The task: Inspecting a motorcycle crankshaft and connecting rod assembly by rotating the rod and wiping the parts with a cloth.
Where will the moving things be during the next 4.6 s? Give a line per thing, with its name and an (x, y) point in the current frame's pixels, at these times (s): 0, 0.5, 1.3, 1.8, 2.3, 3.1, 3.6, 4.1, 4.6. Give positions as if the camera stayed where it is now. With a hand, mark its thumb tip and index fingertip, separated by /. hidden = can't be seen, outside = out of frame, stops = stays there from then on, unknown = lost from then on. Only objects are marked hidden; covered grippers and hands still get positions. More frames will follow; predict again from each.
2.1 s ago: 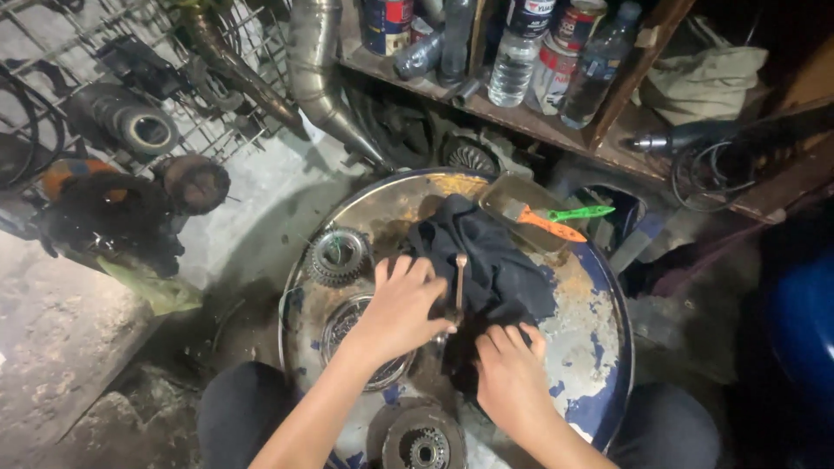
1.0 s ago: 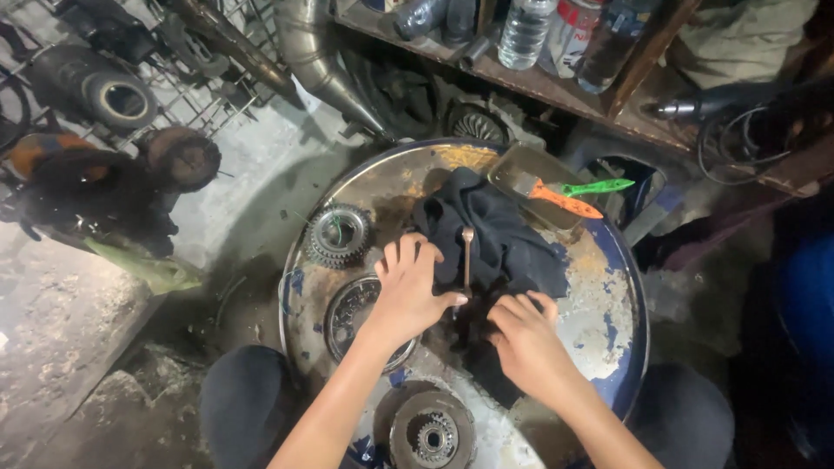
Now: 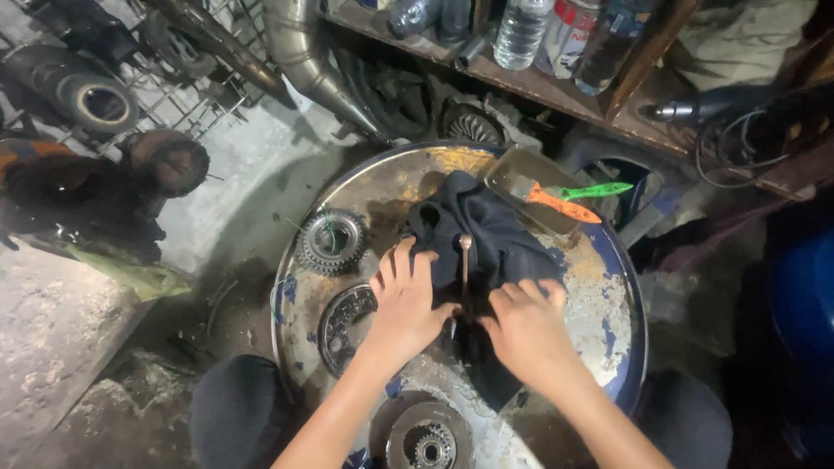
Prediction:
right hand: (482, 320)/(495, 314) (481, 318)/(498, 334) (489, 342)/(508, 352) (508, 327)/(503, 335) (512, 326)/(496, 320) (510, 322)/(500, 315) (515, 322)/(496, 320) (520, 321)/(494, 307) (518, 320)/(496, 315)

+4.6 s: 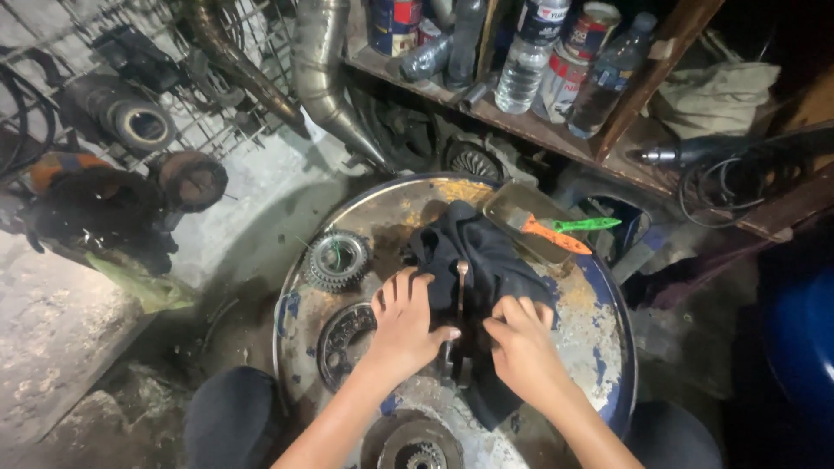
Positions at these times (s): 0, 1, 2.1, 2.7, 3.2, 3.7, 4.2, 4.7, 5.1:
right hand: (511, 342)/(490, 335) (481, 391)/(497, 398) (477, 373)/(495, 385) (499, 380)/(485, 353) (495, 370)/(495, 352) (498, 363)/(497, 353) (505, 360)/(507, 364) (510, 358)/(514, 369) (509, 355)/(509, 362)

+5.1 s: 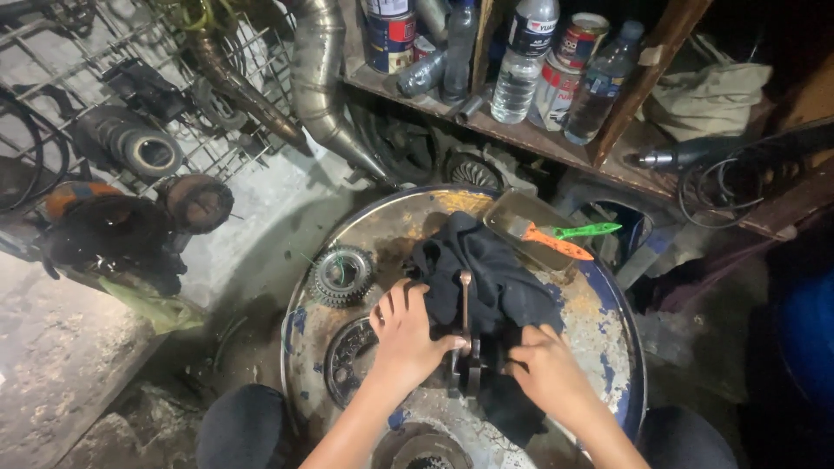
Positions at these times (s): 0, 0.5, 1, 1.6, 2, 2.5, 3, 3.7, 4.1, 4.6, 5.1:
right hand: (514, 365)/(514, 371) (525, 365)/(512, 361) (533, 366)/(518, 361) (522, 368)/(511, 358) (521, 372)/(513, 366) (525, 371)/(519, 370) (525, 370)/(522, 369) (514, 374)/(509, 367) (510, 372)/(505, 367) (523, 372)/(513, 363) (522, 369)/(515, 359)

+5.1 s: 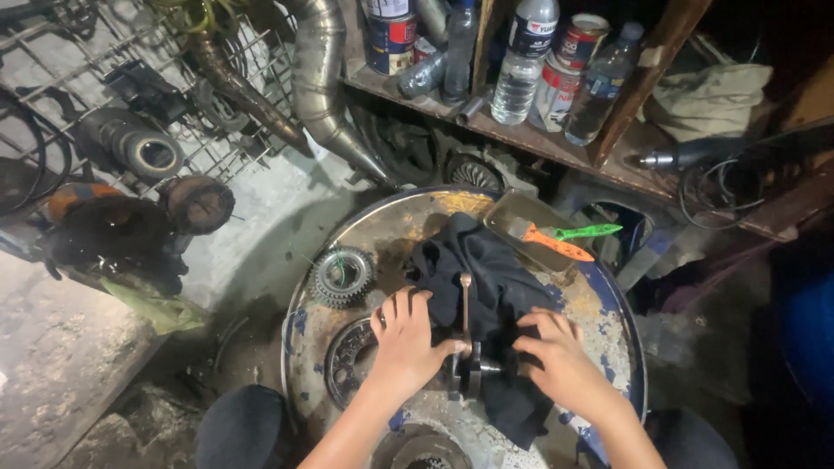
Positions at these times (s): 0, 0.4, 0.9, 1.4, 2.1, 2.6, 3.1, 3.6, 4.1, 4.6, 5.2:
right hand: (523, 369)/(515, 360) (522, 373)/(514, 358) (515, 374)/(512, 358) (503, 376)/(504, 357) (524, 375)/(522, 372) (527, 378)/(523, 371) (531, 378)/(529, 374) (532, 380)/(530, 373) (526, 379)/(522, 369) (516, 381)/(513, 372) (514, 381)/(516, 371)

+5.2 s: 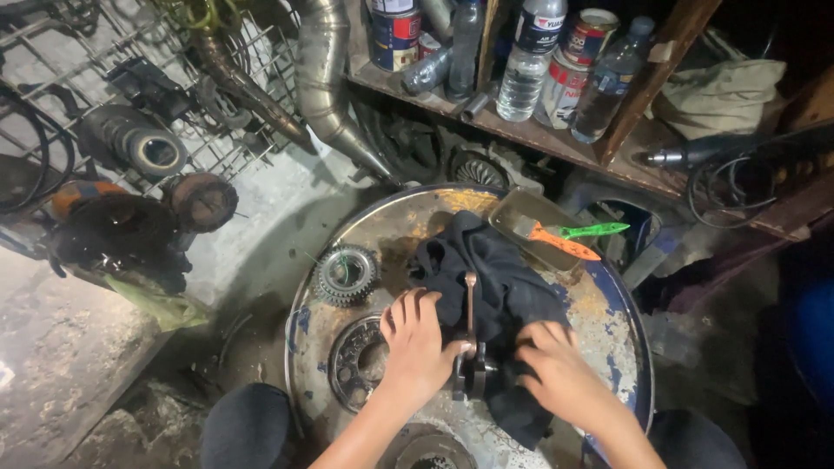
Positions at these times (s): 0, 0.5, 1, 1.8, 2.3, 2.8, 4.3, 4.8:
right hand: (520, 381)/(521, 371) (516, 379)/(523, 374) (513, 383)/(511, 372) (514, 369)/(521, 379) (516, 370)/(523, 378) (513, 372)/(516, 374) (503, 377)/(505, 378) (498, 380)/(495, 379)

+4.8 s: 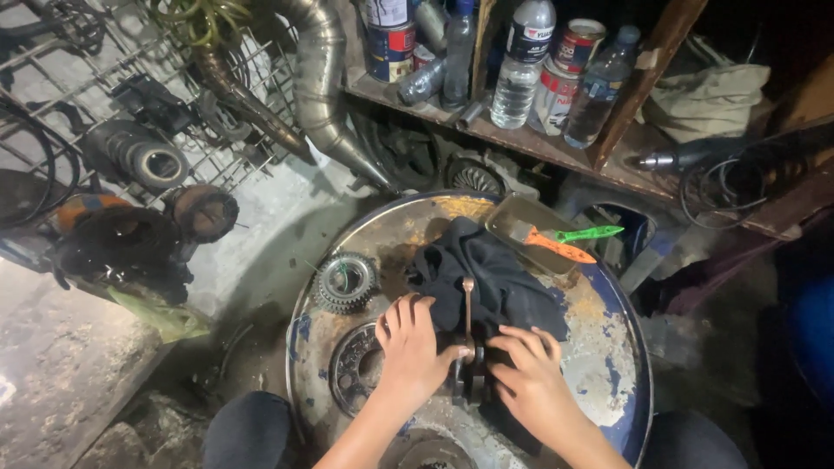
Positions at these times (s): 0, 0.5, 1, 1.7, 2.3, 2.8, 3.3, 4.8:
right hand: (497, 383)/(493, 383) (500, 377)/(495, 383) (505, 378)/(497, 374) (503, 356)/(501, 360) (504, 383)/(509, 378) (502, 384)/(508, 382) (504, 373)/(507, 384) (508, 380)/(510, 385)

